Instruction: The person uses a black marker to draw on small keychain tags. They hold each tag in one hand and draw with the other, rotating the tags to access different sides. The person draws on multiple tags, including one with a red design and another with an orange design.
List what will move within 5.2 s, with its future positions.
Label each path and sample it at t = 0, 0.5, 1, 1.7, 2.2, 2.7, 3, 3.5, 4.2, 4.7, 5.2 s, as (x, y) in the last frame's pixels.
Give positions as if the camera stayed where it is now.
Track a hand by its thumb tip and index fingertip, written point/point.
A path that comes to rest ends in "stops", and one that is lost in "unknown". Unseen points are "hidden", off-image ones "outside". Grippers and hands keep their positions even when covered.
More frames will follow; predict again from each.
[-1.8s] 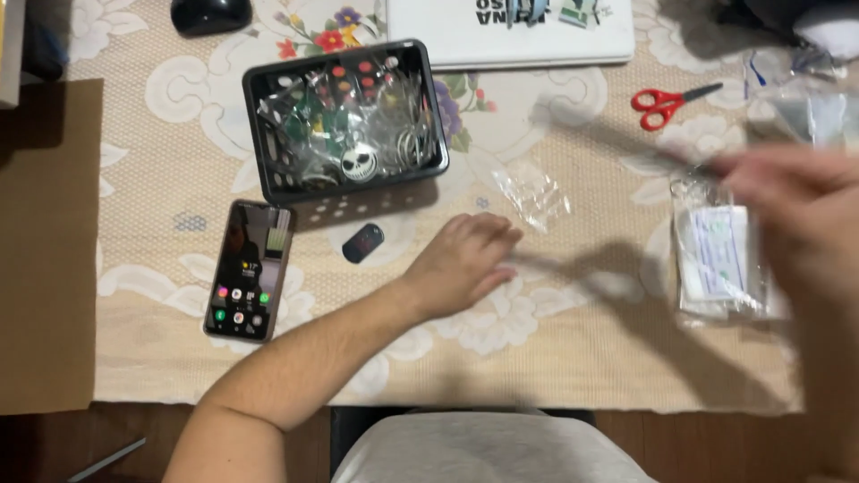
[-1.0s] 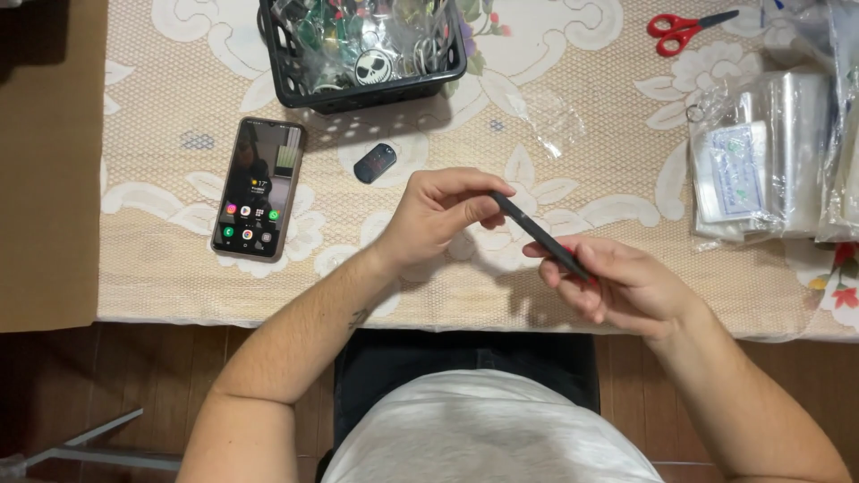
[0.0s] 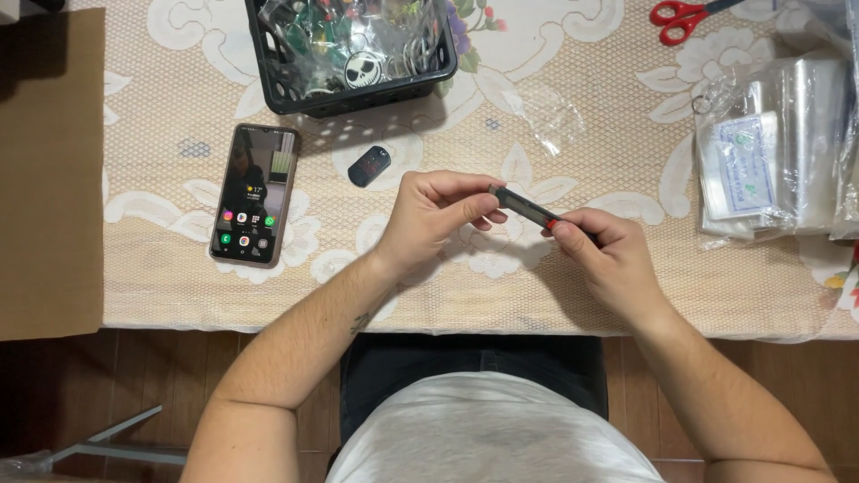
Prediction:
black and red utility knife: (548, 220) (546, 218) (534, 236) (527, 198) (515, 178) (538, 172) (546, 180) (536, 211) (532, 216) stops
black dog tag with red lettering: (369, 165) (369, 165) (369, 165) (366, 164) (356, 168) (477, 178) (493, 197) (499, 213) (501, 221) stops
left hand: (497, 202)/(504, 185) (483, 183)/(493, 187) (496, 203)/(504, 199) (381, 173)/(349, 149) (368, 182)/(344, 160) (492, 197)/(484, 158) (484, 184)/(507, 182) (491, 228)/(510, 191) (492, 237)/(514, 201) stops
right hand: (554, 223)/(547, 226) (546, 221)/(545, 217) (539, 234)/(511, 234) (499, 201)/(487, 187) (495, 174)/(481, 163) (503, 178)/(505, 172) (514, 183)/(510, 191) (509, 221)/(535, 217) (510, 228)/(543, 229) stops

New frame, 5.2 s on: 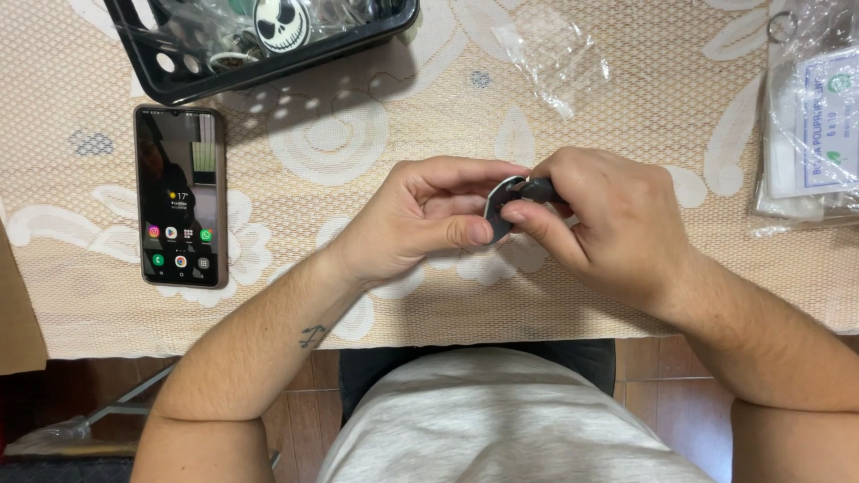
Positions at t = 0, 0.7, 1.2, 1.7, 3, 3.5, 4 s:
black and red utility knife: (542, 189) (544, 192) (544, 195) (546, 195) (563, 197) (525, 221) (524, 220)
black dog tag with red lettering: (502, 208) (502, 209) (504, 211) (508, 212) (490, 191) (491, 197) (494, 199)
left hand: (491, 234)/(519, 174) (489, 235)/(519, 173) (496, 242)/(523, 179) (499, 244)/(523, 182) (500, 223)/(495, 166) (484, 197)/(487, 181) (478, 198)/(490, 183)
right hand: (512, 209)/(549, 200) (513, 209)/(549, 203) (514, 217)/(541, 206) (522, 199)/(551, 219) (526, 208)/(545, 216) (491, 245)/(515, 239) (492, 241)/(523, 239)

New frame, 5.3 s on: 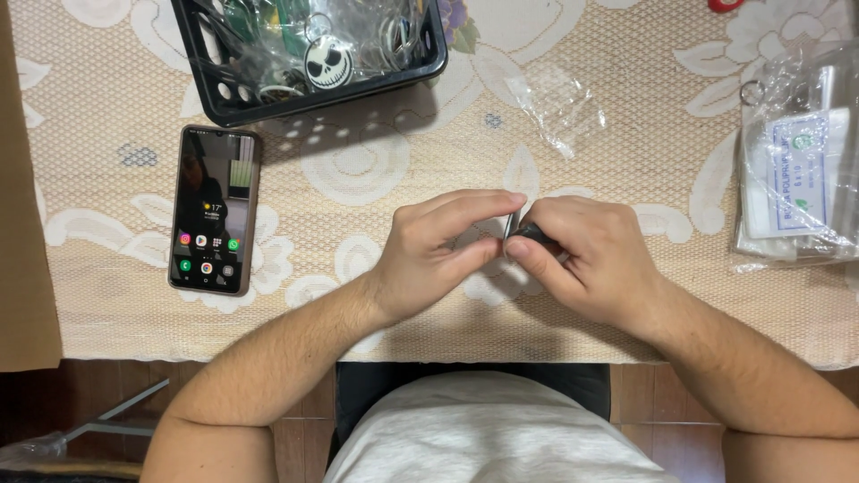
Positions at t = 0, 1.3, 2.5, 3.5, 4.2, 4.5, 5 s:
black and red utility knife: (536, 233) (557, 208) (539, 182) (538, 184) (541, 191) (539, 184) (537, 193)
black dog tag with red lettering: (511, 225) (491, 195) (490, 207) (491, 208) (489, 214) stops
left hand: (509, 241)/(516, 203) (477, 196)/(512, 160) (475, 204)/(506, 184) (476, 204)/(508, 179) (477, 210)/(517, 174) (480, 215)/(520, 177) (483, 221)/(520, 181)
right hand: (511, 239)/(530, 247) (561, 208)/(562, 232) (512, 210)/(571, 196) (515, 203)/(574, 194) (517, 199)/(576, 200) (512, 200)/(569, 191) (513, 195)/(568, 203)

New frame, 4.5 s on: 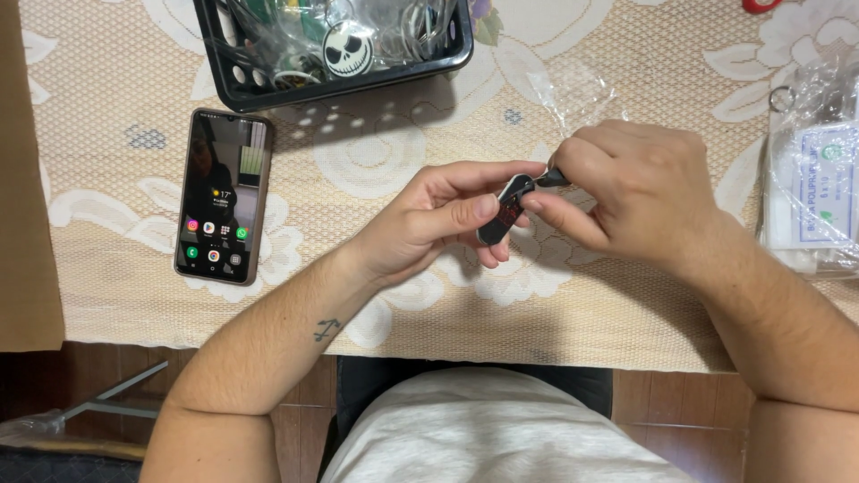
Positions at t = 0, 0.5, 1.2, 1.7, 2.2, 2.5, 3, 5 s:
black and red utility knife: (556, 177) (553, 187) (600, 196) (602, 177) (593, 178) (592, 175) (608, 151) hidden
black dog tag with red lettering: (506, 209) (507, 212) (485, 170) (472, 155) (458, 199) (453, 197) (421, 166) (452, 174)
small translucent protective film: hidden hidden (503, 226) (541, 200) (524, 210) (520, 206) (600, 140) hidden
left hand: (497, 207)/(537, 169) (499, 212)/(537, 173) (476, 170)/(502, 123) (458, 160)/(482, 101) (503, 200)/(528, 192) (509, 211)/(513, 207) (466, 156)/(474, 156) (493, 165)/(507, 160)
right hand: (527, 192)/(587, 186) (529, 188)/(585, 198) (523, 246)/(582, 229) (529, 218)/(574, 196) (537, 232)/(510, 163) (525, 212)/(500, 161) (589, 124)/(567, 127) unknown

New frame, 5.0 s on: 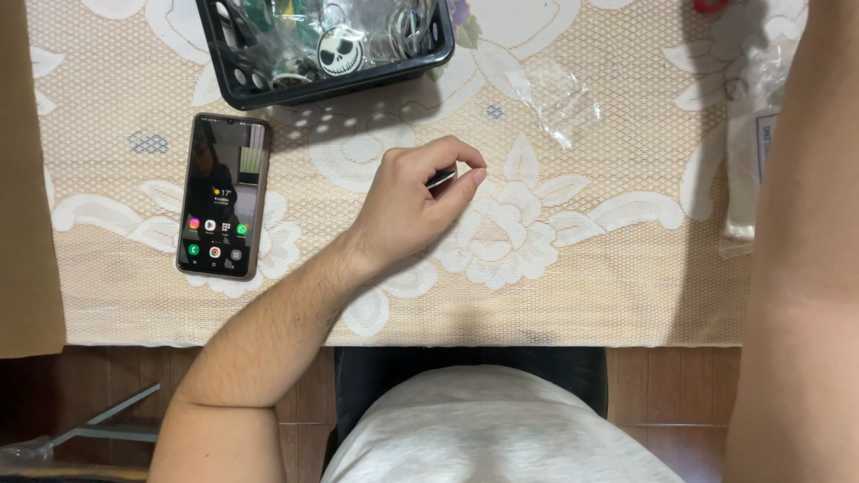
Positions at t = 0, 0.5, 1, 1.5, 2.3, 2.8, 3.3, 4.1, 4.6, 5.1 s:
black and red utility knife: hidden hidden hidden (508, 205) (539, 180) (531, 186) (540, 210) (542, 217) stops
black dog tag with red lettering: (442, 178) (447, 178) (437, 184) (436, 177) (466, 165) (454, 166) (469, 189) (472, 195) (471, 195) (467, 184)
left hand: (479, 169)/(492, 163) (481, 169)/(496, 166) (453, 147)/(489, 146) (421, 126)/(453, 126) (450, 181)/(476, 114) (434, 187)/(455, 117) (449, 211)/(465, 143) (451, 218)/(467, 150) (452, 219)/(464, 152) (453, 208)/(457, 138)

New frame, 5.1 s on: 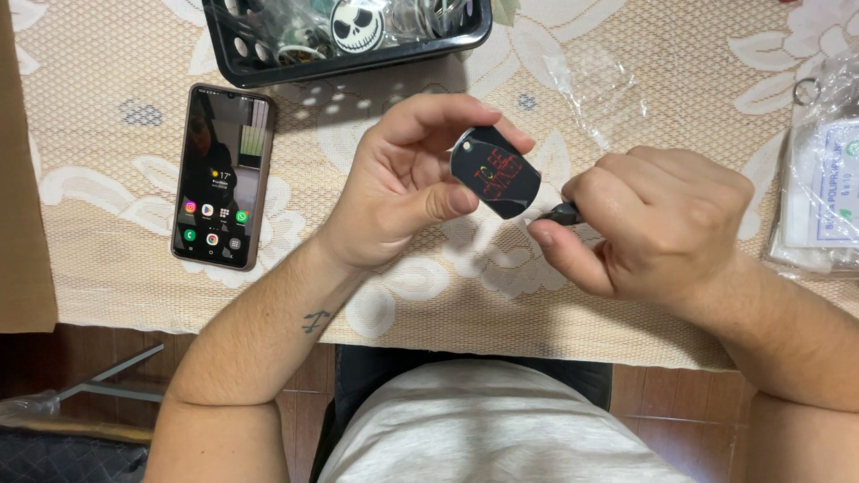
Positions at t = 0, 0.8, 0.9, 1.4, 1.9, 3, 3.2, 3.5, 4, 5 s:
black and red utility knife: (568, 213) (568, 193) (565, 200) (565, 178) (568, 176) (593, 198) (585, 204) (588, 202) (583, 200) (560, 168)
small translucent protective film: hidden hidden hidden hidden hidden (604, 180) (595, 185) (599, 185) (594, 187) (571, 164)
left hand: (476, 199)/(487, 117) (485, 208)/(487, 132) (485, 207)/(488, 131) (489, 200)/(479, 126) (490, 204)/(482, 136) (497, 211)/(494, 159) (499, 208)/(495, 160) (496, 209)/(492, 158) (497, 206)/(489, 154) (493, 211)/(482, 153)
right hand: (537, 219)/(607, 219) (539, 197)/(594, 202) (537, 201)/(592, 205) (528, 213)/(582, 177) (528, 202)/(581, 170) (525, 190)/(558, 158) (527, 188)/(543, 176) (527, 185)/(549, 162) (527, 185)/(549, 178) (527, 192)/(554, 171)

